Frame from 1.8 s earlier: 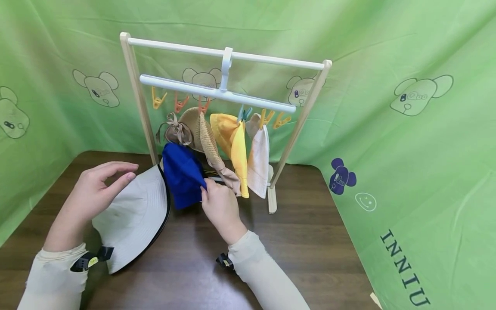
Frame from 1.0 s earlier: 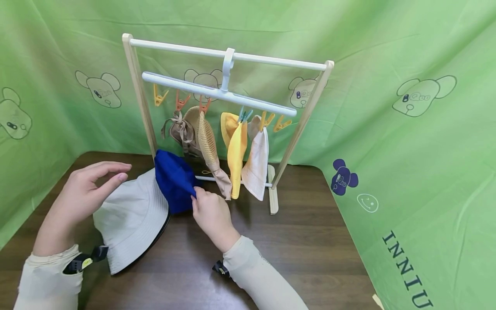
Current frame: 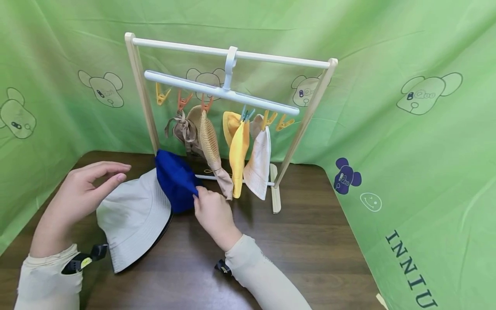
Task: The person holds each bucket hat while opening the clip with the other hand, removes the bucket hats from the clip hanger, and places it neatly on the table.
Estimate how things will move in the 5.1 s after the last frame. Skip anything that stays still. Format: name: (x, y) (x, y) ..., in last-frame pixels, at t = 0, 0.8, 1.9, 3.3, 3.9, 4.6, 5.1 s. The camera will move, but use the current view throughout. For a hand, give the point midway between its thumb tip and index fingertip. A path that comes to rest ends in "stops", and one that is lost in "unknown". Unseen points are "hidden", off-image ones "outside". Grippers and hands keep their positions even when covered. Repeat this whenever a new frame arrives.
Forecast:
blue bucket hat: (176, 182) (174, 181) (167, 184) (160, 189) (163, 194) (165, 198) (165, 200)
right hand: (209, 192) (209, 193) (195, 209) (178, 209) (184, 227) (187, 235) (186, 239)

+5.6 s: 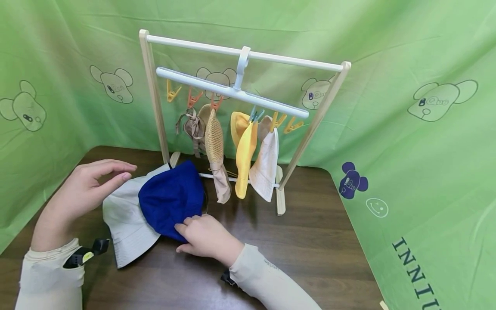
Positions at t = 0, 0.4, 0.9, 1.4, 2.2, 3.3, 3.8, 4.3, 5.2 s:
left hand: (145, 173) (147, 174) (150, 176) (152, 177) (151, 177) (152, 177) (155, 178) (163, 174) (201, 146)
right hand: (190, 239) (191, 241) (194, 248) (196, 238) (215, 198) (234, 180) (230, 184) (237, 181) (237, 183)

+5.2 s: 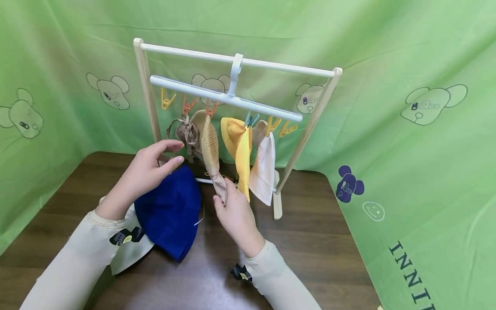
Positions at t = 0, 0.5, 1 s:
left hand: (196, 151) (209, 126) (217, 115)

